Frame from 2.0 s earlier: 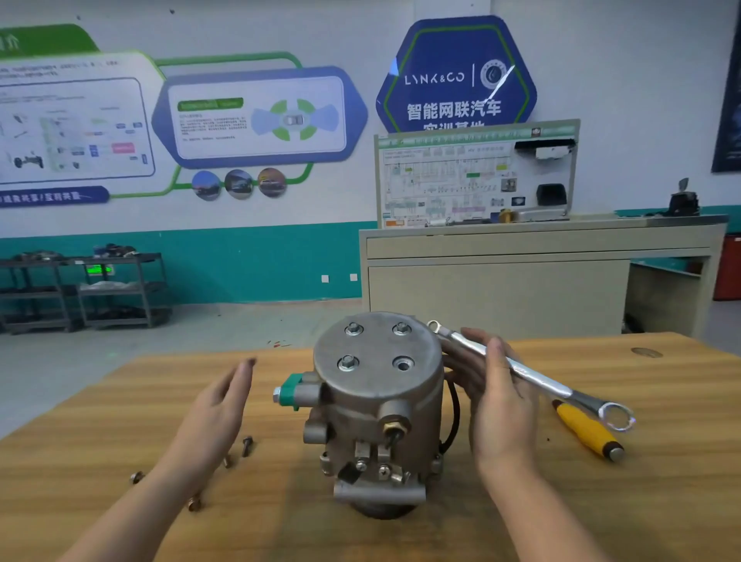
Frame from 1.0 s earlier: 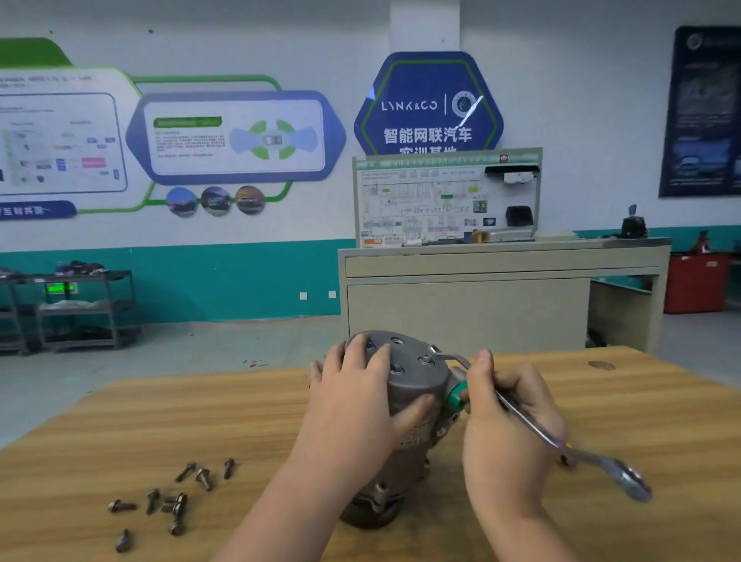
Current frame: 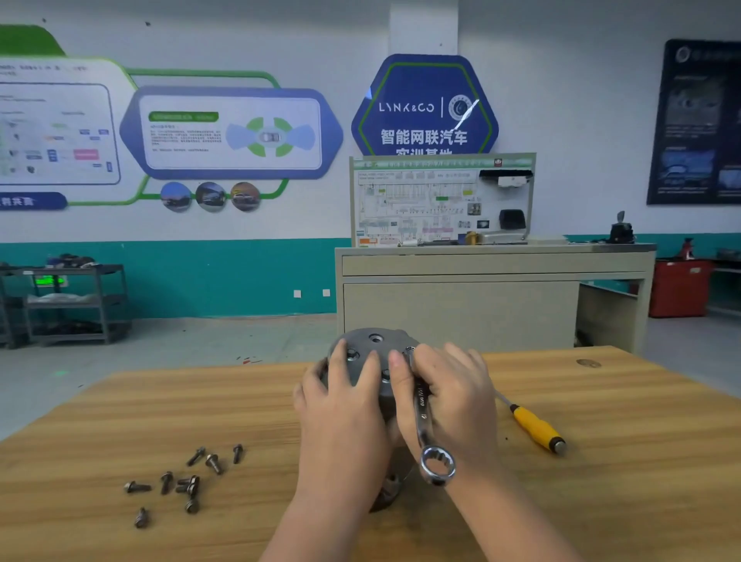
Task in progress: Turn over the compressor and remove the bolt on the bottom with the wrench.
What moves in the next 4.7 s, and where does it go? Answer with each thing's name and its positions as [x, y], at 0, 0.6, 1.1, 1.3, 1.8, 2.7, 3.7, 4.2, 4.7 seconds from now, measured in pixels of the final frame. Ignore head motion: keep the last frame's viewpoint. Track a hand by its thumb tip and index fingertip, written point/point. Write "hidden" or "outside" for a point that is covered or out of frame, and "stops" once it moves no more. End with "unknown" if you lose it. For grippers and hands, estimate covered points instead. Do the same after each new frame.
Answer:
grey metal compressor: [377, 411] [376, 413] [385, 411] [388, 411] [386, 410] [364, 413] [366, 408] [359, 403] [361, 419]
silver double ring wrench: [423, 411] [429, 322] [472, 334] [503, 311] [507, 390] [500, 397] hidden hidden [496, 380]
short steel bolt: hidden [414, 363] [424, 355] [424, 352] [424, 352] [390, 368] [400, 357] [394, 364] [387, 372]
left hand: [390, 400]/[375, 346] [394, 404]/[383, 346] [375, 419]/[347, 367] [392, 460]/[339, 365] [397, 466]/[327, 376] [338, 371]/[321, 326] [351, 386]/[309, 355] [366, 388]/[319, 368] [312, 355]/[305, 328]
right hand: [396, 346]/[420, 385] [406, 305]/[416, 324] [465, 302]/[465, 328] [501, 285]/[491, 303] [443, 335]/[467, 374] [431, 373]/[448, 386] unknown

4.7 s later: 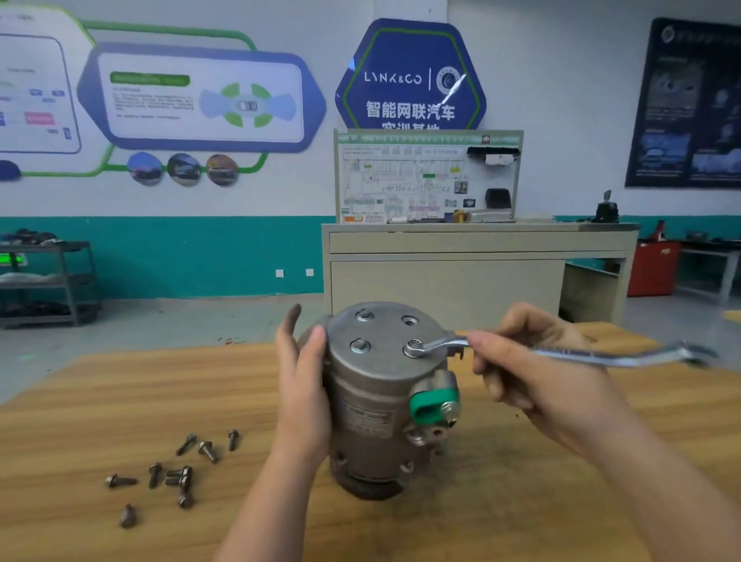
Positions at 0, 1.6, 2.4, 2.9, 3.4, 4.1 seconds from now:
silver double ring wrench: [556, 353] [448, 397] [324, 305] [481, 302] [440, 420] [325, 327]
left hand: [324, 330]/[312, 300] [368, 362]/[311, 336] [313, 337]/[336, 303] [355, 349]/[329, 310] [404, 372]/[347, 316] [423, 389]/[343, 306]
right hand: [471, 343]/[495, 351] [376, 304]/[401, 308] [335, 314]/[354, 316] [462, 294]/[468, 308] [382, 394]/[422, 396] [327, 334]/[344, 333]

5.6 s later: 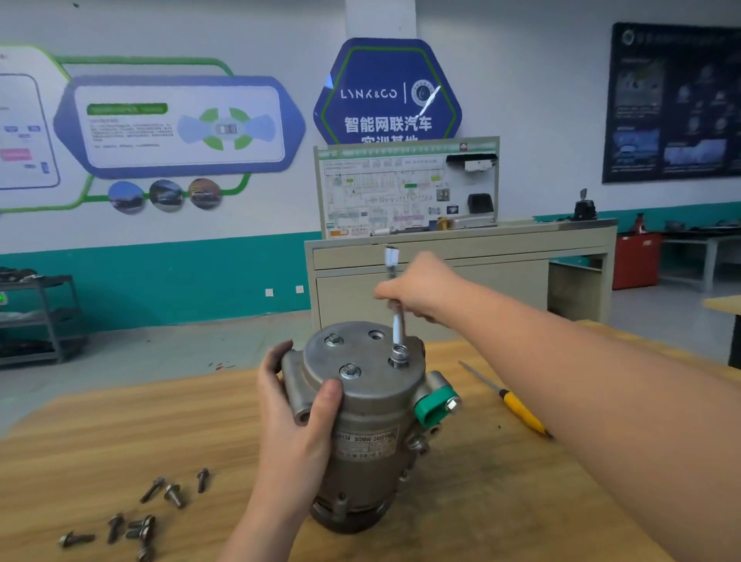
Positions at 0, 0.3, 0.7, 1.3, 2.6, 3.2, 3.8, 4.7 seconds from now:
grey metal compressor: [361, 423] [365, 442] [360, 425] [348, 429] [357, 426] [364, 421] [363, 420] [369, 413]
silver double ring wrench: [396, 304] [273, 360] [440, 311] [515, 394] [531, 356] [504, 271] [459, 380] [528, 358]
short steel bolt: [398, 359] [398, 359] [398, 359] [385, 368] [400, 351] [266, 298] [209, 398] [151, 497]
short steel bolt: [350, 371] [350, 371] [350, 371] [350, 371] [350, 371] [350, 371] [350, 371] [400, 351]
left hand: [338, 390]/[299, 341] [360, 392]/[303, 336] [321, 384]/[295, 340] [325, 386]/[295, 341] [408, 359]/[414, 333] [276, 304]/[278, 298] [198, 389]/[204, 391] [437, 393]/[370, 329]
right hand: [372, 290]/[391, 298] [289, 361]/[324, 357] [429, 297]/[434, 317] [462, 334]/[430, 384] [452, 341]/[468, 348] [485, 244]/[471, 244] [398, 344]/[371, 347] [445, 311]/[448, 353]

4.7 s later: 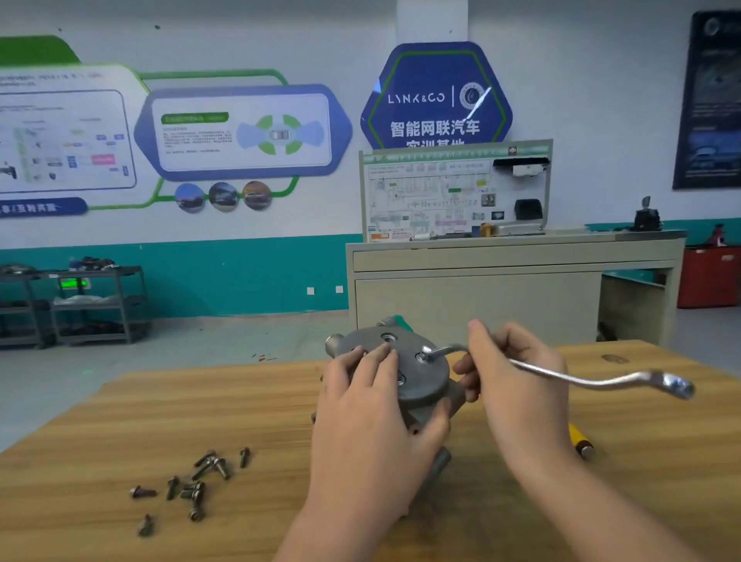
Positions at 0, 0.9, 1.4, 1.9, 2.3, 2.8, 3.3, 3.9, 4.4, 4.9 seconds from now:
grey metal compressor: [394, 411] [372, 418] [369, 416] [384, 416] [394, 413] [390, 415] [386, 423] [401, 413] stops
silver double ring wrench: [550, 373] [491, 332] [298, 365] [512, 347] [358, 310] [544, 369] [323, 344] [432, 312] [519, 412] [351, 315]
short steel bolt: [425, 357] [395, 357] [406, 355] [416, 354] [424, 348] [423, 341] [425, 344] [427, 348] [405, 339] [411, 345]
left hand: [456, 398]/[399, 334] [410, 431]/[374, 352] [410, 452]/[329, 363] [408, 479]/[337, 382] [419, 494]/[327, 382] [405, 488]/[330, 386] [402, 481]/[331, 390] [403, 486]/[337, 385] [403, 483]/[331, 391] [402, 481]/[335, 383]
right hand: [470, 322]/[471, 362] [440, 321]/[445, 343] [290, 364]/[338, 363] [488, 331]/[463, 347] [348, 310]/[361, 323] [503, 345]/[478, 347] [318, 353]/[348, 353] [425, 312]/[419, 319] [465, 386]/[459, 397] [337, 324]/[359, 331]

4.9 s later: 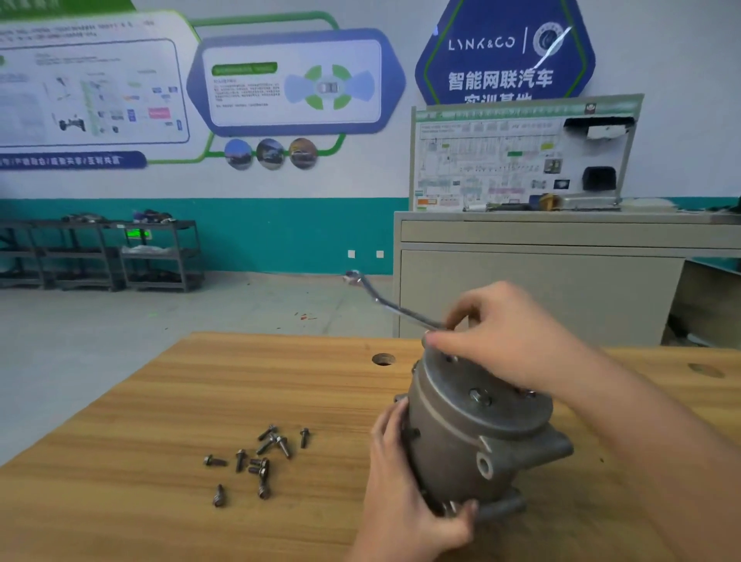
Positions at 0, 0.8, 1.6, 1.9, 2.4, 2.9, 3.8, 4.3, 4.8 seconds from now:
silver double ring wrench: [434, 326] [462, 309] [465, 310] [686, 501] [457, 309] [613, 359] [672, 282] [672, 399] [633, 453]
short steel bolt: [530, 394] [529, 392] [534, 387] [559, 394] [536, 391] [522, 390] [545, 387] [404, 314] [311, 398]
left hand: [478, 505]/[409, 392] [485, 508]/[411, 400] [485, 503]/[407, 392] [477, 505]/[407, 397] [486, 503]/[413, 392] [478, 509]/[400, 397] [535, 390]/[543, 366] [388, 291]/[395, 309] [263, 438]/[238, 461]
right hand: [419, 335]/[443, 344] [444, 310]/[448, 311] [444, 304]/[443, 296] [633, 465]/[643, 367] [456, 312]/[455, 308] [598, 327]/[611, 342] [608, 292]/[623, 279] [629, 379]/[631, 392] [606, 423]/[594, 418]

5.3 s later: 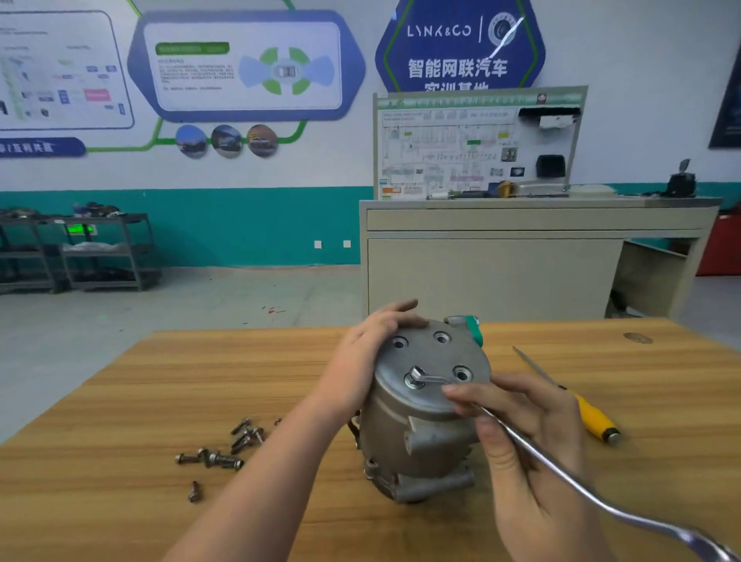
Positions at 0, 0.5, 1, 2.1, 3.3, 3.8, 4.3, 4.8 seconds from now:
grey metal compressor: [419, 408] [423, 413] [418, 410] [426, 410] [433, 400] [431, 392] [432, 403] [422, 411]
silver double ring wrench: [550, 466] [592, 389] [569, 340] [590, 380] [387, 297] [508, 321] [618, 403] [424, 387]
short steel bolt: [415, 379] [415, 379] [453, 350] [472, 367] hidden [468, 372] [484, 357] hidden
left hand: [396, 324]/[430, 327] [439, 377]/[399, 320] [473, 431]/[409, 317] [445, 454]/[400, 334] [472, 430]/[405, 325] [440, 437]/[388, 332] [448, 451]/[399, 332] [453, 435]/[422, 347]
right hand: [498, 412]/[502, 377] [549, 356]/[558, 347] [565, 314]/[556, 314] [588, 354]/[562, 361] [371, 306]/[373, 297] [497, 293]/[493, 318] [539, 357]/[536, 350] [398, 348]/[436, 365]

